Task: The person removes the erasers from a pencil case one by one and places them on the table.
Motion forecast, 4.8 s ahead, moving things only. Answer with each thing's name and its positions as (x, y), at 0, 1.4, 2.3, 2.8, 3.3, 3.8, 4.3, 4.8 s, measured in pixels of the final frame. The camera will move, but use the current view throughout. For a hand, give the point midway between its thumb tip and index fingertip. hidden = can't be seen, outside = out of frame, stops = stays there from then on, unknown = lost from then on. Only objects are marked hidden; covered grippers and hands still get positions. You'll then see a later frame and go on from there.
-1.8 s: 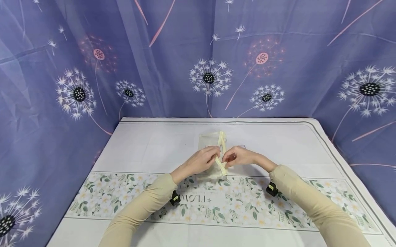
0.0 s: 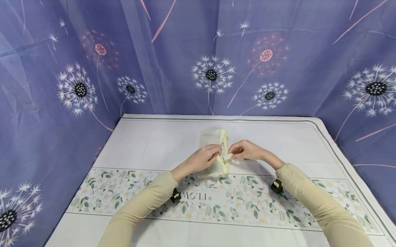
pale yellow eraser: (228, 156) (232, 154) (233, 152) (236, 151) (237, 151) (238, 151) (238, 149) (240, 146)
right hand: (232, 156) (236, 153) (238, 152) (240, 150) (241, 150) (242, 150) (243, 149) (245, 147)

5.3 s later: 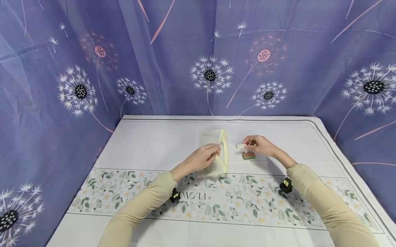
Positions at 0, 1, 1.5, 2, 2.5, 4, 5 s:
pale yellow eraser: (241, 146) (244, 144) (246, 143) (250, 141) (252, 140) (256, 142) hidden
right hand: (246, 146) (248, 144) (252, 142) (255, 140) (256, 140) (262, 143) (248, 137)

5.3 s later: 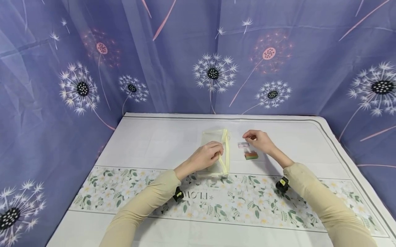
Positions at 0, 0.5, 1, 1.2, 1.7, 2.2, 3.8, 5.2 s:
right hand: (247, 138) (238, 143) (230, 152) (226, 158) (223, 162) (224, 164) (223, 162) (226, 158)

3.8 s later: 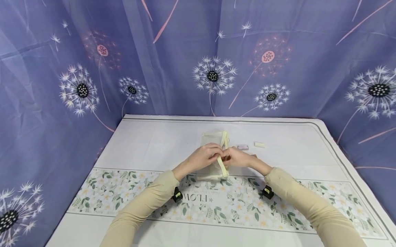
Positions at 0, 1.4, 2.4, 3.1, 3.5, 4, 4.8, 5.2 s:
right hand: (222, 164) (225, 160) (226, 160) (230, 160) (232, 160) (234, 159) (237, 160) (237, 159)

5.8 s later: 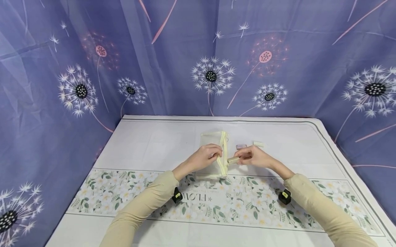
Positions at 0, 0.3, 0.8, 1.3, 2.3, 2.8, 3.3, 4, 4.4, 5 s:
tan eraser: (233, 161) (235, 161) (235, 162) (237, 165) (240, 168) stops
right hand: (238, 160) (239, 161) (240, 163) (242, 166) (245, 168) (245, 169) (244, 168) (240, 160) (237, 158) (230, 156)

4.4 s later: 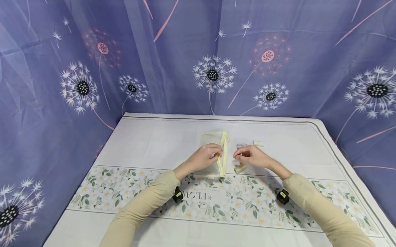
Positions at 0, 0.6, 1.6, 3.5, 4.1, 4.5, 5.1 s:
right hand: (237, 157) (231, 156) (223, 155) (219, 155) stops

